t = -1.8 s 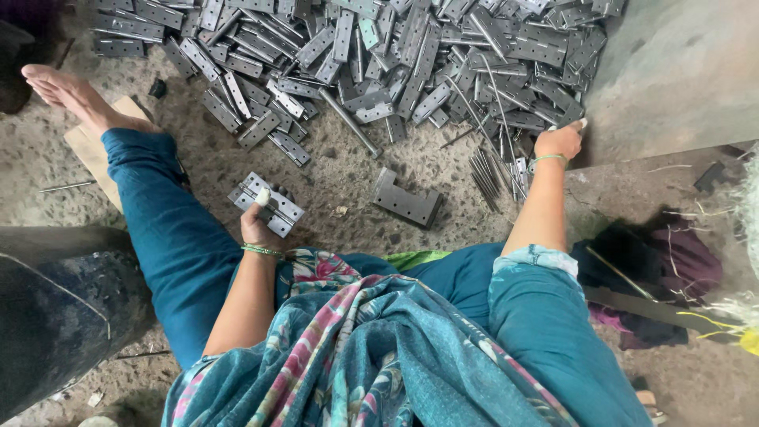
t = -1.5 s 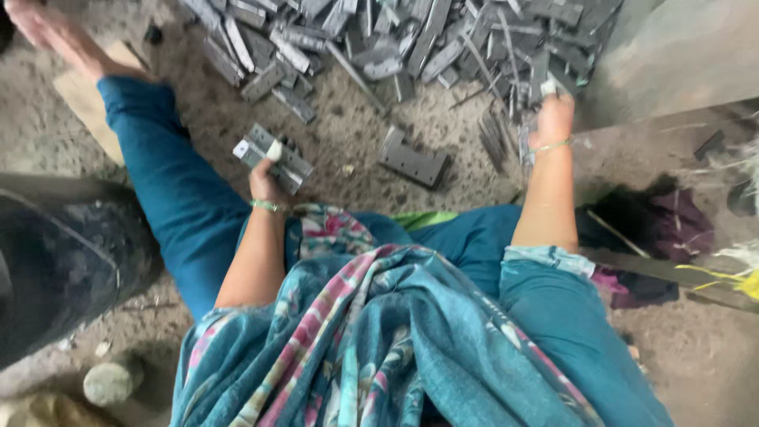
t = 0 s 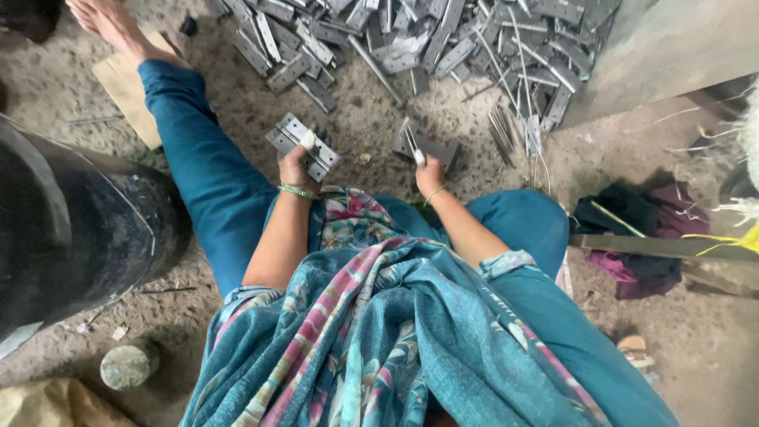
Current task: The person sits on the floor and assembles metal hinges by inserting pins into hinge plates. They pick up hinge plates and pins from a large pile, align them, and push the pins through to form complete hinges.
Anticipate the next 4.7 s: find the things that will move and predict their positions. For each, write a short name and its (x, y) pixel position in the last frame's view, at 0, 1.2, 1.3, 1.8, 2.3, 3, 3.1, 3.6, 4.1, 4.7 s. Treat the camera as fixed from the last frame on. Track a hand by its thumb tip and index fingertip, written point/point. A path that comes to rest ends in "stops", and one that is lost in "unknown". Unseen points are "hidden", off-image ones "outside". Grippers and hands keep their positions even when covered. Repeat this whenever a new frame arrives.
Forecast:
stack of metal hinges: (302, 146) (344, 161) (346, 162) (335, 153) (318, 148) (316, 147) (318, 147) (317, 150) (313, 156) (310, 155)
single metal hinge: (410, 140) (372, 157) (376, 162) (352, 136) hidden hidden hidden hidden hidden hidden
left hand: (311, 144)/(310, 132) (353, 161)/(341, 147) (355, 163)/(343, 147) (323, 149)/(330, 141) (321, 142)/(324, 133) (319, 141)/(321, 132) (319, 141)/(322, 132) (311, 138)/(323, 133) (305, 140)/(313, 136) (311, 144)/(313, 140)
right hand: (423, 159)/(427, 152) (387, 160)/(383, 156) (390, 162)/(384, 160) (367, 164)/(364, 150) (378, 163)/(367, 122) (486, 254)/(559, 180) (489, 255)/(568, 185) (478, 114)/(482, 70) (455, 150)/(458, 130) (440, 137)/(431, 102)

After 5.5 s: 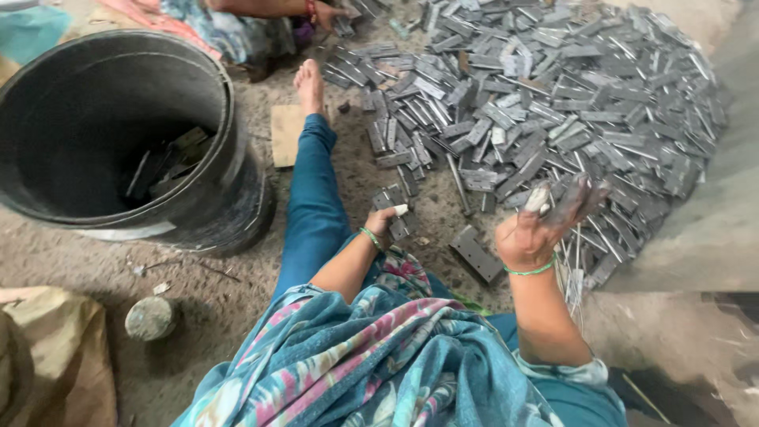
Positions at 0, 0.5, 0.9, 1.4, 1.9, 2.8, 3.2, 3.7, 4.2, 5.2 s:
stack of metal hinges: (394, 211) (445, 211) (463, 229) (459, 237) (484, 233) (446, 242) (444, 227) (440, 222) (440, 226) (449, 222)
left hand: (403, 211)/(404, 206) (444, 216)/(453, 213) (475, 232)/(456, 217) (471, 221)/(437, 180) (448, 145)/(420, 68) (423, 253)/(417, 228) (430, 233)/(409, 216) (435, 234)/(411, 219) (437, 235)/(409, 213) (433, 208)/(453, 216)
right hand: (530, 212)/(538, 192) (453, 240)/(452, 230) (466, 247)/(464, 238) (471, 232)/(491, 217) (552, 156)/(616, 108) (466, 260)/(479, 236) (454, 237)/(472, 221) (445, 233)/(462, 220) (446, 235)/(464, 221) (459, 234)/(467, 215)

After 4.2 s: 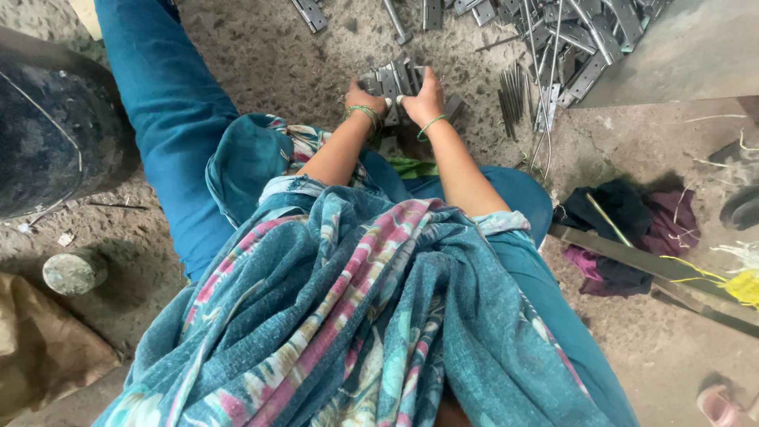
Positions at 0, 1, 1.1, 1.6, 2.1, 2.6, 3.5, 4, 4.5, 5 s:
stack of metal hinges: (393, 85) (403, 83) (408, 82) (395, 88) (392, 93) (358, 38) (341, 31) (337, 30) (346, 14) (376, 74)
thick steel bolt: (395, 17) (395, 17) (395, 17) (395, 17) (395, 17) (395, 17) (395, 17) (395, 17) outside (488, 74)
left hand: (392, 97)/(351, 74) (379, 65)/(407, 70) (379, 66)/(403, 73) (381, 85)/(394, 81) (382, 81)/(388, 68) (355, 47)/(360, 28) (335, 19)/(339, 11) (340, 24)/(340, 9) (332, 6)/(346, 2) (387, 76)/(380, 62)
right hand: (403, 96)/(422, 72) (418, 97)/(425, 67) (437, 91)/(447, 62) (445, 86)/(456, 62) (425, 92)/(435, 62) (443, 22)/(446, 2) (449, 16)/(452, 12) (411, 2)/outside (413, 29)/(423, 12) (477, 117)/(472, 116)

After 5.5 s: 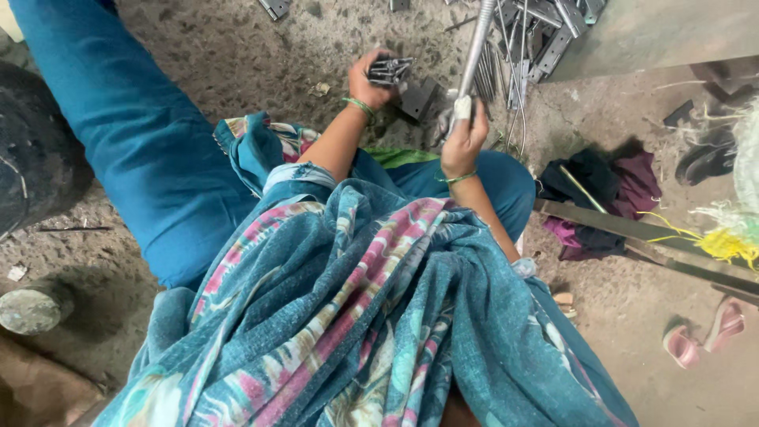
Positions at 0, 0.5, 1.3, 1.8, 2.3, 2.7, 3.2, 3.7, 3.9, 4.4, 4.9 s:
stack of metal hinges: (387, 71) (390, 62) (371, 77) (150, 43) hidden hidden hidden hidden hidden hidden hidden
thick steel bolt: (477, 50) (410, 41) (394, 56) (384, 84) (393, 89) (407, 53) (417, 59) stops
long bent wire hook: (517, 57) (517, 57) (517, 57) (517, 57) (517, 57) (517, 57) (517, 57) (517, 57) (517, 57) (521, 27) outside
left hand: (404, 80)/(394, 55) (402, 77)/(393, 47) (378, 71)/(373, 58) (207, 55)/(158, 28) unknown
right hand: (465, 103)/(457, 96) (419, 104)/(422, 96) (415, 89)/(421, 88) (402, 105)/(410, 79) (408, 94)/(419, 80) (415, 88)/(423, 70) (425, 32)/(441, 7) outside outside (505, 92)/(525, 68) (514, 48)/(535, 17)

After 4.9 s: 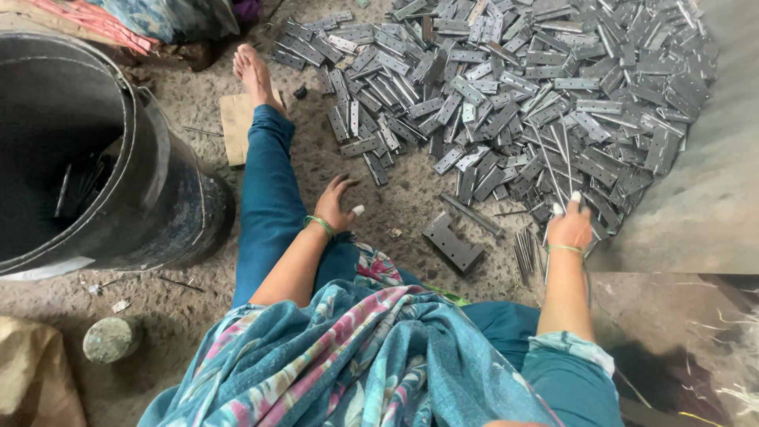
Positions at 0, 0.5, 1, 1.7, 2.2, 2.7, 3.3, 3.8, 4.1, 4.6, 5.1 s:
long bent wire hook: (559, 172) (356, 167) (377, 180) (452, 151) (520, 102) (494, 160) (544, 132) (517, 144) (507, 208) (566, 142) (533, 112)
left hand: (358, 211)/(355, 182) (368, 183)/(372, 167) (354, 170)/(357, 162) (354, 171)/(353, 152) (368, 173)/(369, 158) (362, 171)/(364, 161) (363, 172)/(366, 159) (367, 174)/(372, 160) (365, 173)/(369, 160) (366, 176)/(370, 162) (371, 174)/(376, 159)
right hand: (555, 212)/(575, 192) (407, 214)/(399, 190) (430, 256)/(428, 228) (476, 225)/(488, 203) (522, 163)/(536, 147) (511, 245)/(521, 223) (535, 188)/(554, 179) (519, 213)/(532, 195) (532, 283)/(539, 259) (554, 202)/(573, 193) (526, 179)/(539, 166)

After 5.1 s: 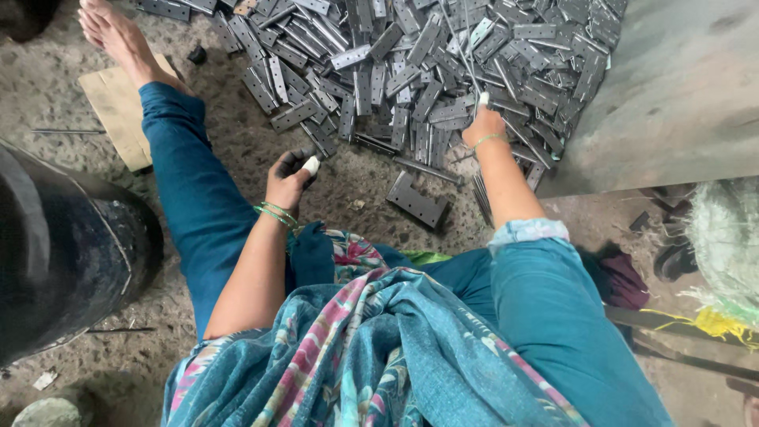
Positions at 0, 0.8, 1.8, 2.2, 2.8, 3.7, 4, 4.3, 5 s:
long bent wire hook: (465, 50) (470, 88) (435, 132) (470, 121) (446, 122) (453, 78) (432, 74) (413, 144) (524, 114)
left hand: (309, 170)/(309, 152) (305, 171)/(306, 153) (304, 177)/(305, 160) (305, 181)/(306, 164) (309, 177)/(308, 163) (324, 175)/(320, 163) (323, 174)/(306, 161) (322, 178)/(317, 166) (315, 183)/(313, 169)
right hand: (472, 130)/(482, 112) (474, 162)/(492, 144) (491, 225)/(488, 199) (508, 214)/(525, 190) (469, 203)/(473, 179) (478, 159)/(499, 135) (449, 146)/(452, 135) (458, 226)/(458, 203) (517, 179)/(539, 164)

